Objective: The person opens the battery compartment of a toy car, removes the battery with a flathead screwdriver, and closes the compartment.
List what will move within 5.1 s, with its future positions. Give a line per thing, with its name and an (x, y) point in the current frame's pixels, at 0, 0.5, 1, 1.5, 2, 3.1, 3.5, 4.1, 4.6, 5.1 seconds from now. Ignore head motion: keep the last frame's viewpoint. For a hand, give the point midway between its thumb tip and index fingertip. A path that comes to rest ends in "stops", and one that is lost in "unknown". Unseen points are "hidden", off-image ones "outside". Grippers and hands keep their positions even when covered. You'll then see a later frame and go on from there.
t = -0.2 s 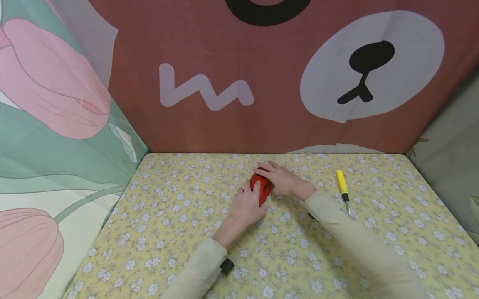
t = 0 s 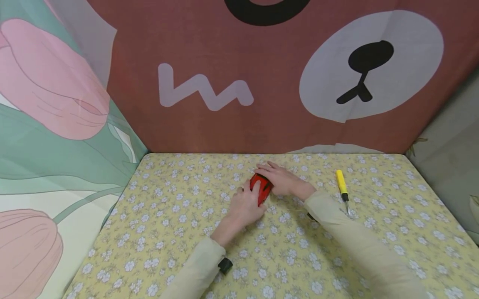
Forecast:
red toy car: (259, 189) (260, 187) (262, 185) (266, 185) (271, 189) (276, 185) (275, 180) (280, 179) (280, 177) (279, 174)
left hand: (263, 192) (261, 191) (255, 189) (256, 186) (260, 187) (265, 181) (263, 173) (263, 173) (263, 170) (263, 168)
right hand: (267, 179) (268, 178) (272, 181) (278, 184) (284, 190) (291, 179) (293, 171) (300, 169) (300, 168) (301, 165)

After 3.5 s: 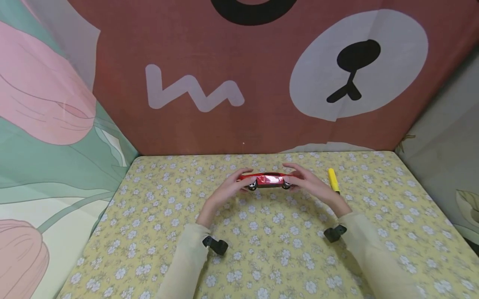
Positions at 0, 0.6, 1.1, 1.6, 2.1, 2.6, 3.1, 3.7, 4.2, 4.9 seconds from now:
right hand: (286, 171) (292, 169) (292, 168) (293, 165) (295, 162) (296, 163) (302, 159) (297, 165) (290, 174) (285, 180)

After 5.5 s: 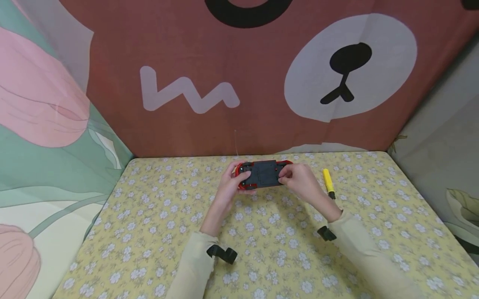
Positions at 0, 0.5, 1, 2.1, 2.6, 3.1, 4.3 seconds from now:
right hand: (281, 179) (283, 180) (285, 180) (283, 178) (277, 166) stops

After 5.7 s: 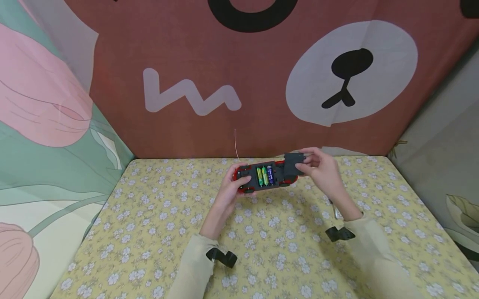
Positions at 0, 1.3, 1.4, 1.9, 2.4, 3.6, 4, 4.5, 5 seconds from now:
black battery cover: (294, 164) (305, 161) (305, 162) (308, 162) (307, 166) (303, 175) (302, 178) (302, 181) (301, 183)
right hand: (299, 159) (311, 157) (311, 157) (314, 155) (316, 157) (310, 167) (309, 170) (308, 175) (307, 179)

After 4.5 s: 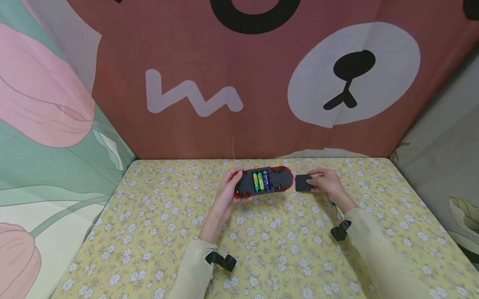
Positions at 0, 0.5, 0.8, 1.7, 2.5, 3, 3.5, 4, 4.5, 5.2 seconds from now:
yellow-handled screwdriver: (333, 197) (333, 197) (333, 197) (333, 197) (333, 191) (334, 187) (334, 160) (327, 149) (317, 141) (298, 148)
right hand: (310, 177) (309, 181) (309, 181) (331, 173) (333, 188) (336, 183) (334, 160) (327, 150) (315, 145) (295, 150)

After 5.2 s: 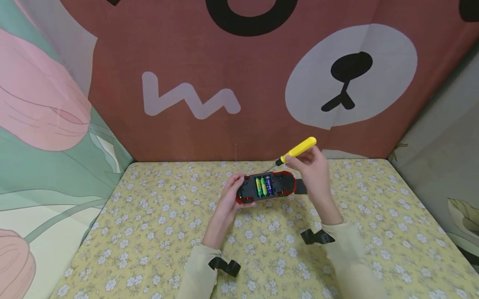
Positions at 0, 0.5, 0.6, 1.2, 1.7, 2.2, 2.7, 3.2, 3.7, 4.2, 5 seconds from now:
yellow-handled screwdriver: (292, 154) (285, 159) (284, 160) (281, 163) (279, 163) (279, 163) (283, 162) (286, 161) (293, 158) (287, 162) (280, 169)
left hand: (247, 176) (248, 176) (247, 176) (248, 177) (251, 181) (251, 181) (252, 181) (255, 183) (252, 180) (249, 179) (247, 178)
right hand: (293, 152) (285, 158) (283, 159) (280, 162) (277, 163) (273, 165) (277, 162) (282, 161) (289, 157) (284, 162) (274, 175)

